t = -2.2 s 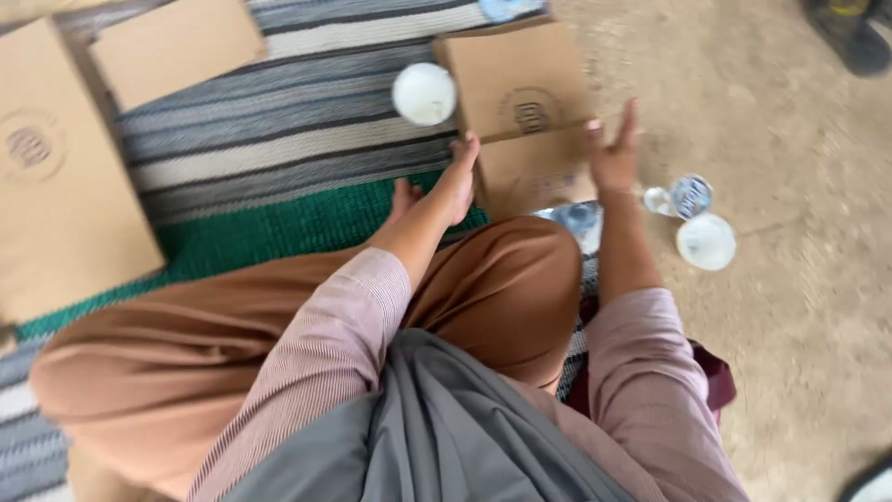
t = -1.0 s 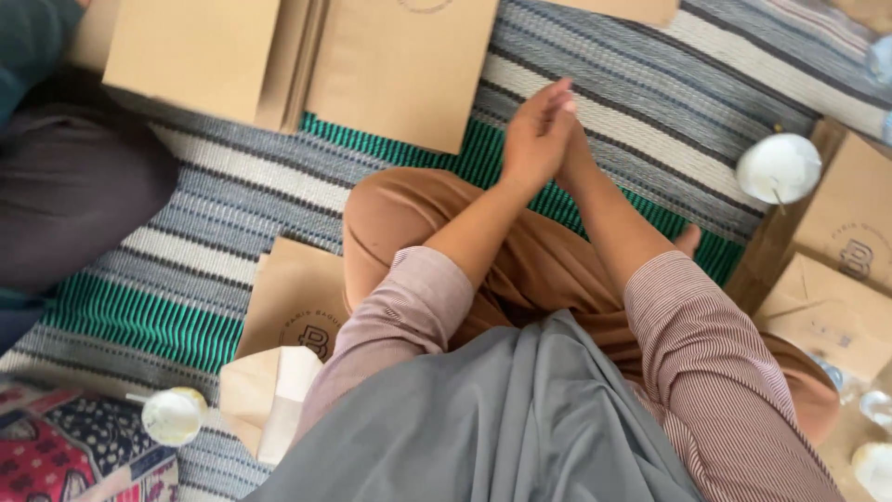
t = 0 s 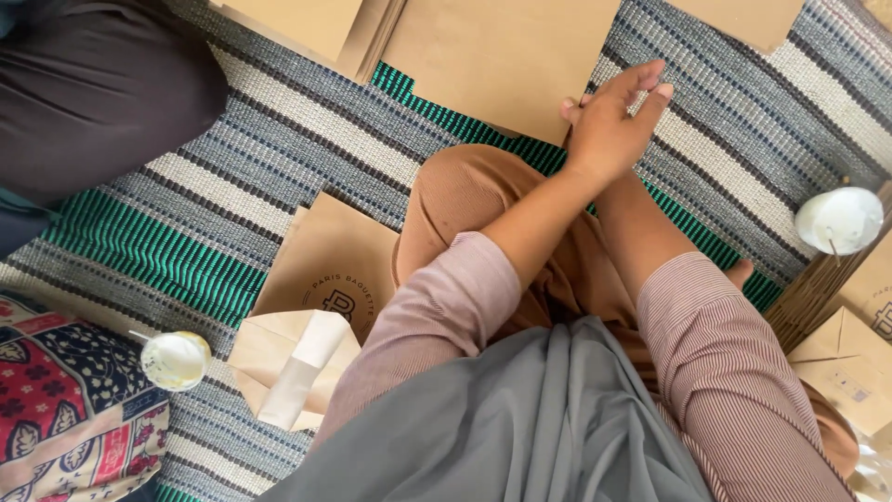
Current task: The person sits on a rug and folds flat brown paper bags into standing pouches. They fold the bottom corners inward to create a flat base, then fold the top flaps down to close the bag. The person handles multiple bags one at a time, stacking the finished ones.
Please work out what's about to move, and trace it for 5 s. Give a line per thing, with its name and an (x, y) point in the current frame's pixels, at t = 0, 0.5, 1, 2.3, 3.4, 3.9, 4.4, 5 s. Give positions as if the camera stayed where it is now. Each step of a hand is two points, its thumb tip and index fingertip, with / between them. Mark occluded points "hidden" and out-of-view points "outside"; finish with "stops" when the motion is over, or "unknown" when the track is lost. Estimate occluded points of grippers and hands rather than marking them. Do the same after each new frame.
brown paper bag with round logo: (499, 56) (517, 41) (619, 59) outside (882, 221) outside outside outside
left hand: (664, 91)/(657, 62) (483, 42)/(438, 43) (526, 75)/(523, 38) (851, 300)/(889, 264) (803, 220)/(831, 214) (777, 268)/(828, 273) (800, 309)/(820, 268) (764, 314)/(797, 300)
right hand: (558, 100)/(562, 103) (573, 114)/(603, 85) (681, 152)/(697, 119) (787, 294)/outside (825, 287)/(857, 273) outside outside outside/(883, 226)

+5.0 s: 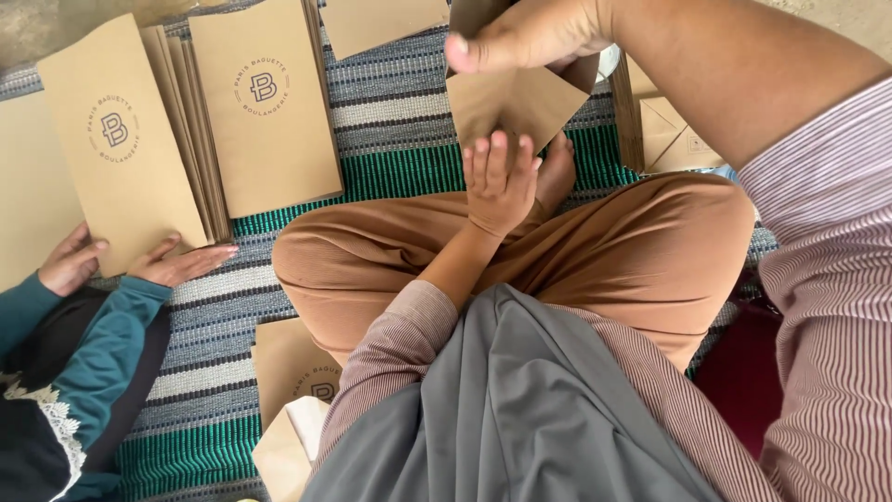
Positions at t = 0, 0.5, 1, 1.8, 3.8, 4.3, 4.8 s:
brown paper bag with round logo: (519, 86) (521, 101) (505, 86) (499, 83) (506, 74) (519, 85) (523, 96)
left hand: (539, 159)/(520, 135) (557, 160)/(542, 136) (547, 162)/(528, 148) (547, 142)/(530, 113) (540, 123)/(555, 90) (537, 141)/(557, 107) (559, 132)/(559, 118)
right hand: (451, 53)/(460, 67) (451, 91)/(457, 139) (444, 166)/(484, 181) (451, 151)/(480, 136) unknown

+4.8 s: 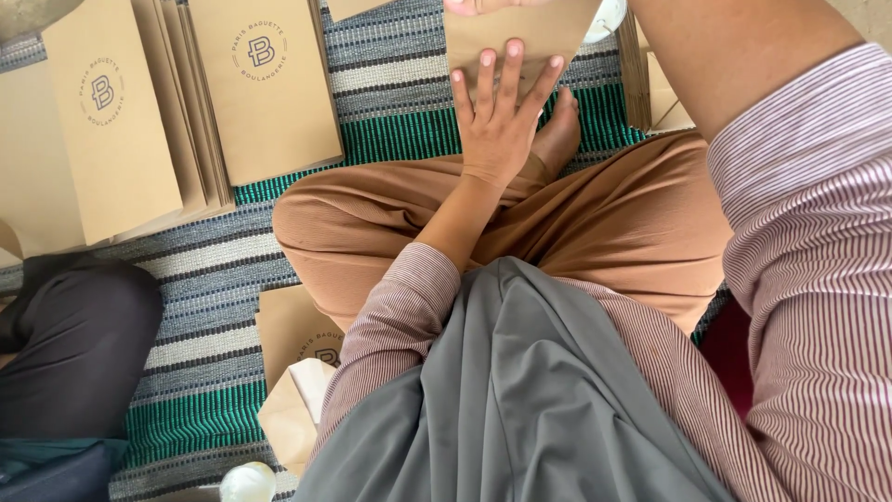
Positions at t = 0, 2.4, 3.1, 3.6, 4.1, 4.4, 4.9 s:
brown paper bag with round logo: (521, 42) (523, 48) (525, 60) (537, 49) (529, 53) stops
left hand: (559, 82)/(557, 61) (548, 88)/(549, 49) (544, 74)/(529, 30) (545, 68)/(528, 21) (517, 89)/(506, 21) (513, 87)/(500, 24) (515, 90)/(500, 42)

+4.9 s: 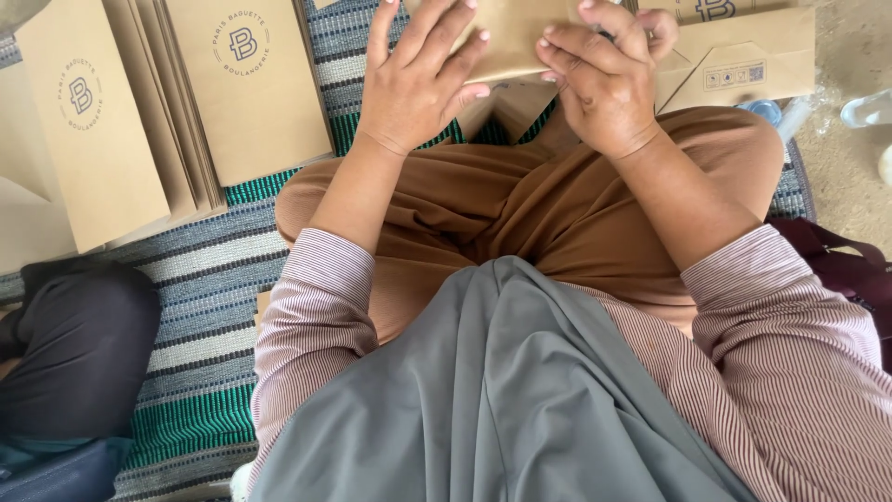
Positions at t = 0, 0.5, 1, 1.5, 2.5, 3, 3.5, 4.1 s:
brown paper bag with round logo: (510, 49) (522, 45) (524, 41) (524, 44) (498, 22) (494, 15) (450, 18) (440, 26)
left hand: (497, 87)/(480, 35) (498, 86)/(494, 60) (513, 101)/(505, 54) (519, 94)/(517, 55) (432, 35)/(459, 4) (498, 38)/outside (491, 74)/(469, 31) (483, 75)/(472, 39)
right hand: (548, 48)/(535, 43) (541, 71)/(542, 58) (522, 75)/(526, 54) (526, 80)/(527, 57) unknown

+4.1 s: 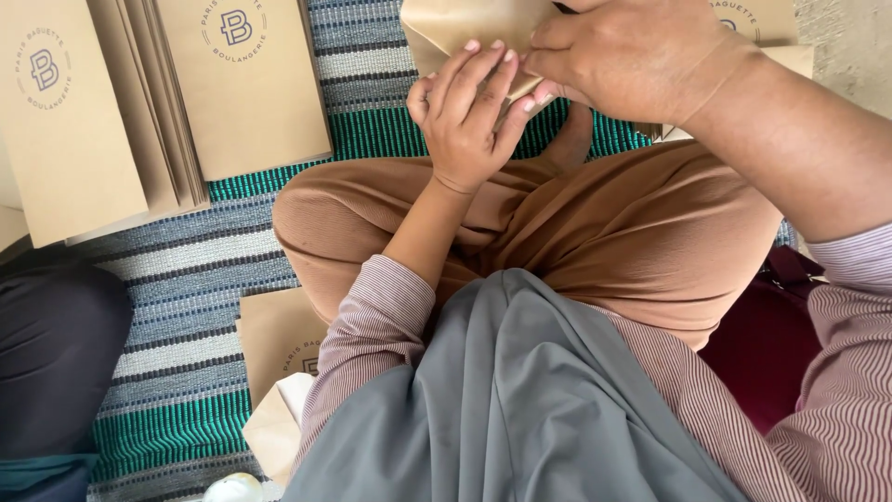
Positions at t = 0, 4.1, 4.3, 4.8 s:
brown paper bag with round logo: (481, 39) (624, 86) (623, 90) (616, 90)
left hand: (523, 95)/(514, 56) (502, 52)/(491, 15) (518, 82)/(495, 37) (515, 107)/(502, 60)
right hand: (551, 69)/(544, 63) outside/(577, 15) outside/(587, 27) (558, 23)/(541, 9)

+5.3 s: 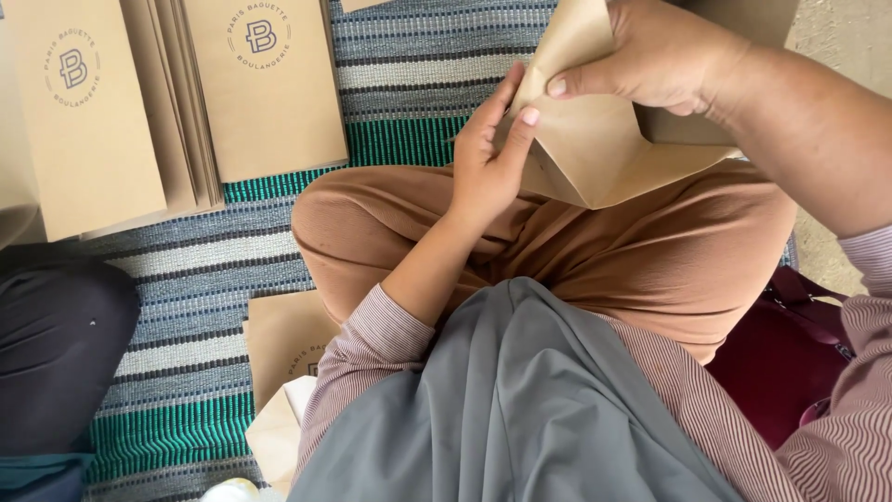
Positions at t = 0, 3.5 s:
brown paper bag with round logo: (634, 112) (541, 45)
left hand: (536, 115)/(516, 63) (440, 70)/(428, 29)
right hand: (553, 97)/(541, 68) outside

